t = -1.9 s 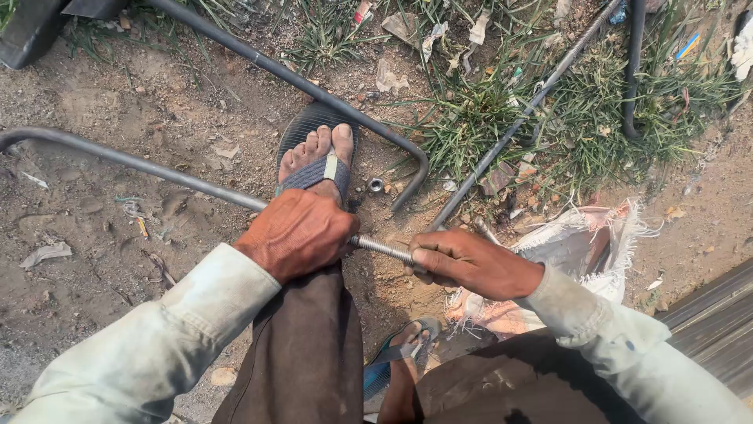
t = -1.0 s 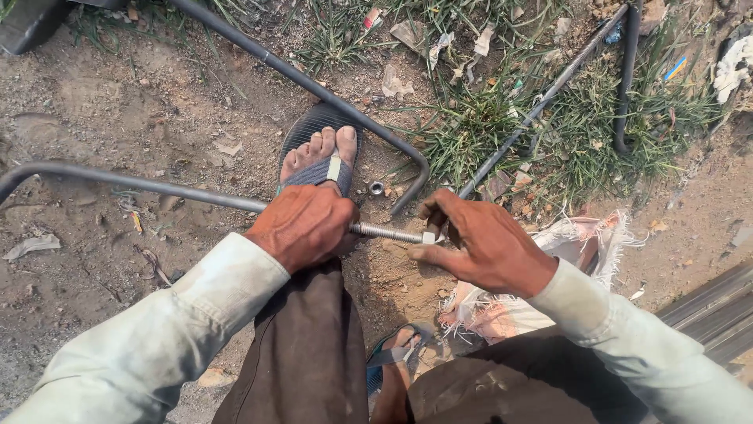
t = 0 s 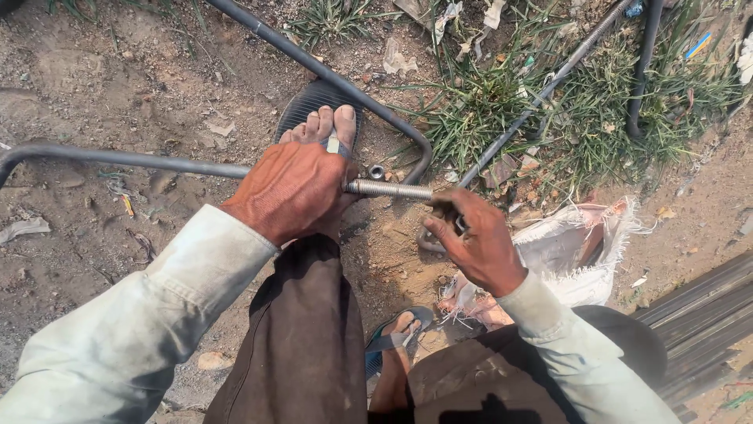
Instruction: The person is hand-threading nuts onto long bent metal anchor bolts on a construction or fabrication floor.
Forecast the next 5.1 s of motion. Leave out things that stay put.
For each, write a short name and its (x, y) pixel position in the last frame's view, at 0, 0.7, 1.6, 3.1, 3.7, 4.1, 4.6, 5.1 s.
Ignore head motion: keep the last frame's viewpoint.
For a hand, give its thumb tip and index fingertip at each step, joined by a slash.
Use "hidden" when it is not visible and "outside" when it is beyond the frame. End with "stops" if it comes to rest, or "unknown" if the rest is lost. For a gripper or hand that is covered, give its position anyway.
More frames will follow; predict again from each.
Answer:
bent metal anchor bolt: (212, 168) (221, 162) (226, 164) (220, 169) (224, 171) (232, 175) (229, 172) (258, 170)
steel hex nut: (418, 219) (385, 226) (444, 204) (440, 205) (435, 210) (435, 220) (422, 238) (447, 232)
steel hex nut: (461, 224) (413, 233) (477, 220) hidden hidden hidden hidden hidden
left hand: (349, 193)/(343, 176) (346, 181)/(334, 166) (350, 204)/(347, 184) (353, 204)/(351, 183) (354, 210)/(351, 176) (351, 220)/(346, 205) (334, 216)/(324, 214) (363, 227)/(352, 209)
right hand: (426, 222)/(435, 202) (377, 241)/(389, 213) (432, 220)/(451, 184) (434, 224)/(439, 189) (442, 228)/(444, 187) (418, 225)/(434, 209) (416, 256)/(413, 234) (455, 219)/(419, 226)

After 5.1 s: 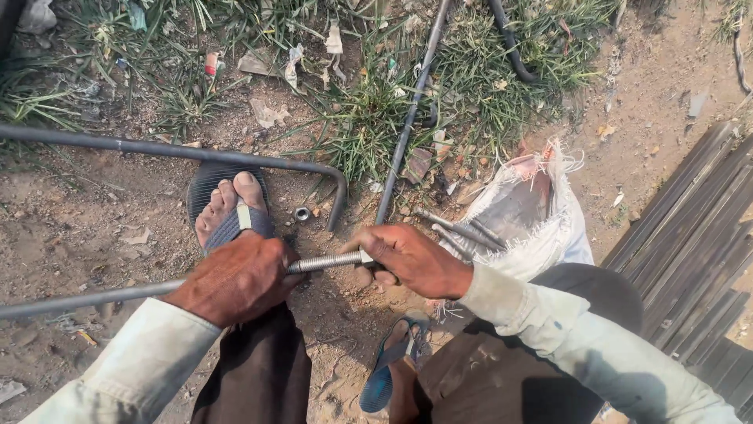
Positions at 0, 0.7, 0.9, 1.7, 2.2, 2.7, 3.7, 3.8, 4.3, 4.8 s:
bent metal anchor bolt: (147, 290) (157, 283) (148, 287) (413, 58) stops
bent metal anchor bolt: (411, 118) (411, 118) (411, 118) (420, 113) (395, 236) (582, 152) (211, 273) (206, 273) (198, 271) (208, 258)
steel hex nut: (366, 256) (380, 260) (382, 263) hidden hidden hidden (427, 233) (424, 237) (421, 240) (413, 255)
steel hex nut: hidden (398, 265) (403, 268) (409, 317) (413, 346) (423, 314) (450, 236) (451, 238) (446, 242) hidden
left hand: (298, 282)/(285, 269) (302, 276)/(284, 267) (304, 285)/(283, 269) (404, 168)/(402, 156) (420, 197)/(393, 178) (586, 241)/(597, 158) (297, 263)/(270, 263) (293, 264)/(268, 261) (288, 268)/(258, 270) (313, 276)/(281, 264)
right hand: (362, 243)/(343, 259) (371, 278)/(358, 235) (373, 279)/(366, 259) (377, 223)/(388, 221) (390, 349)/(390, 338) (453, 301)/(439, 289) (419, 254)/(433, 217) (419, 257)/(431, 222) (415, 262)/(415, 225) (403, 273)/(407, 236)

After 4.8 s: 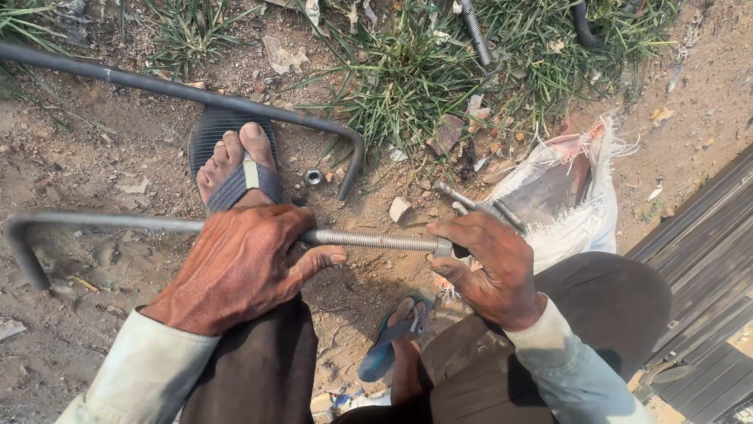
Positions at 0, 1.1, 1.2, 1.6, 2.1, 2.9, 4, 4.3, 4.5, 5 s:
bent metal anchor bolt: (224, 230) (239, 233) (238, 233) (225, 259) (216, 254) (231, 223) (217, 223) (212, 224) stops
steel hex nut: (442, 249) (436, 234) (402, 196) (402, 196) (417, 209) (445, 234) stops
steel hex nut: hidden hidden (476, 261) (407, 205) (304, 154) (484, 240) (476, 237) stops
left hand: (332, 259)/(299, 241) (371, 255)/(357, 239) (370, 254)/(357, 239) (380, 310)/(343, 287) (374, 301)/(365, 279) (375, 247)/(370, 222) stops
right hand: (429, 266)/(438, 227) (425, 287)/(437, 228) (430, 277)/(441, 232) (396, 215)/(398, 183) (307, 168)/(307, 138) (439, 255)/(449, 213) (424, 264)/(446, 216) (433, 252)/(440, 212) (427, 258)/(440, 212) (434, 254)/(448, 211)

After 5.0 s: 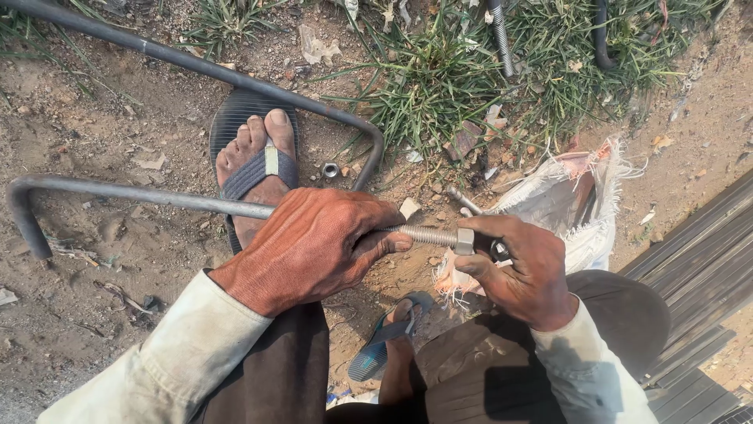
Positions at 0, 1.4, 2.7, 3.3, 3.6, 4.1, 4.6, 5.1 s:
steel hex nut: (465, 241) (457, 247) (442, 250) (438, 253) (435, 251) (426, 261) (421, 238) (425, 239)
steel hex nut: (500, 250) (492, 257) (490, 255) (491, 252) (484, 251) (455, 281) (427, 311) (416, 297)
left hand: (400, 247)/(394, 224) (396, 254)/(395, 229) (388, 264)/(388, 224) (373, 270)/(383, 218) (370, 266)/(390, 203) (355, 269)/(378, 204) (310, 241)/(338, 207) (331, 248)/(331, 214)
right hand: (456, 262)/(473, 221) (457, 265)/(467, 231) (475, 286)/(447, 232) (468, 276)/(451, 239) (426, 298)/(437, 245) (428, 306)/(421, 231) (397, 325)/(395, 262) (390, 315)/(424, 193)

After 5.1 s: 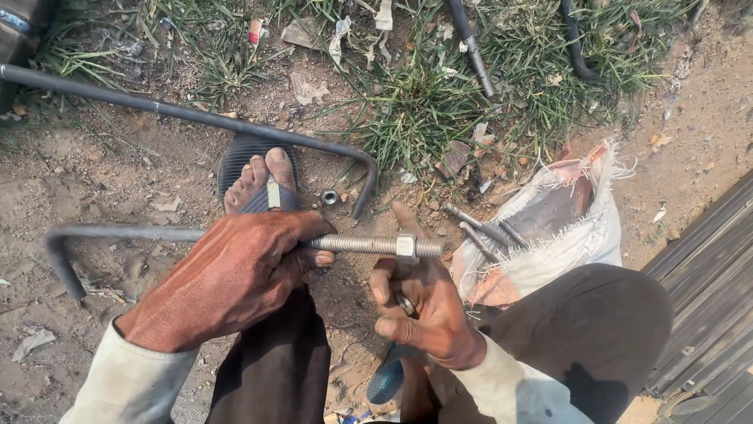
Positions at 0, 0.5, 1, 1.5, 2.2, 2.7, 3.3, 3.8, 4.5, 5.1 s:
bent metal anchor bolt: (241, 238) (233, 236) (216, 244) (221, 229) (204, 221) (178, 213) (183, 200) (186, 212) (175, 190) (183, 229)
steel hex nut: (406, 247) (399, 242) (383, 252) (368, 221) (352, 209) (335, 196) (332, 169) (342, 185) (327, 153) (332, 206)
steel hex nut: (405, 304) (403, 295) (386, 338) (369, 353) (356, 333) (345, 316) (365, 373) (371, 379) (378, 386) (400, 322)
left hand: (320, 264)/(318, 234) (319, 267)/(325, 237) (299, 275)/(303, 246) (292, 242)/(300, 222) (285, 234)/(285, 199) (273, 222)/(274, 188) (268, 202)/(273, 165) (277, 216)/(283, 174) (274, 190)/(271, 156) (299, 241)/(283, 200)
right hand: (380, 323)/(404, 206) (382, 320)/(402, 193) (367, 374)/(365, 220) (340, 396)/(351, 259) (335, 293)/(355, 161) (318, 348)/(336, 186) (331, 363)/(348, 224) (325, 273)/(355, 152) (336, 379)/(345, 323) (386, 224)/(396, 151)

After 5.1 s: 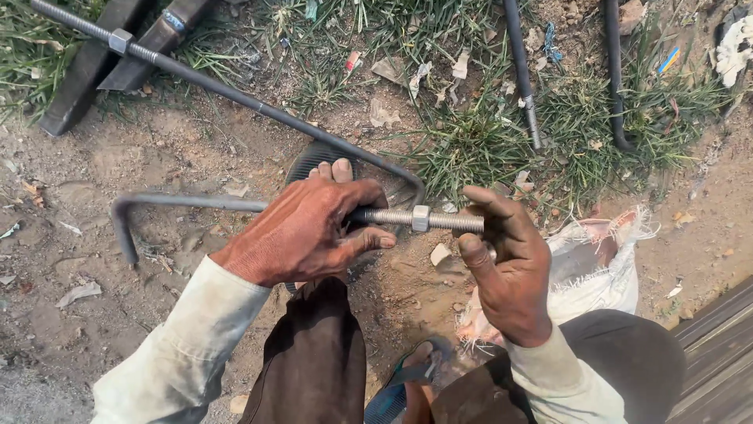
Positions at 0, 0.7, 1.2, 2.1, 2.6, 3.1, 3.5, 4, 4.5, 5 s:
bent metal anchor bolt: (294, 210) (292, 221) (296, 221) (265, 232) (270, 238) (264, 235) (266, 242) (258, 236) (254, 242) (257, 197)
steel hex nut: (420, 218) (431, 234) (440, 246) (412, 264) (398, 272) (392, 277) (390, 270) (379, 266) (376, 229) (375, 208)
steel hex nut: (453, 339) (496, 268) (501, 271) hidden hidden hidden hidden hidden hidden hidden
left hand: (386, 242)/(377, 205) (448, 273)/(439, 175) (412, 265)/(439, 232) (441, 310)/(461, 239) (410, 162)/(380, 74) (441, 136)/(464, 37) (450, 193)/(444, 78) (441, 120)/(416, 7) (432, 241)/(439, 189) (415, 188)/(415, 148)
right hand: (471, 243)/(486, 184) (454, 261)/(463, 235) (452, 269)/(464, 242) (445, 285)/(453, 261) (439, 290)/(450, 274) (442, 293)/(453, 278) (441, 281)/(451, 277) (437, 293)/(449, 285) (413, 245)/(419, 231) (416, 205)/(428, 204)

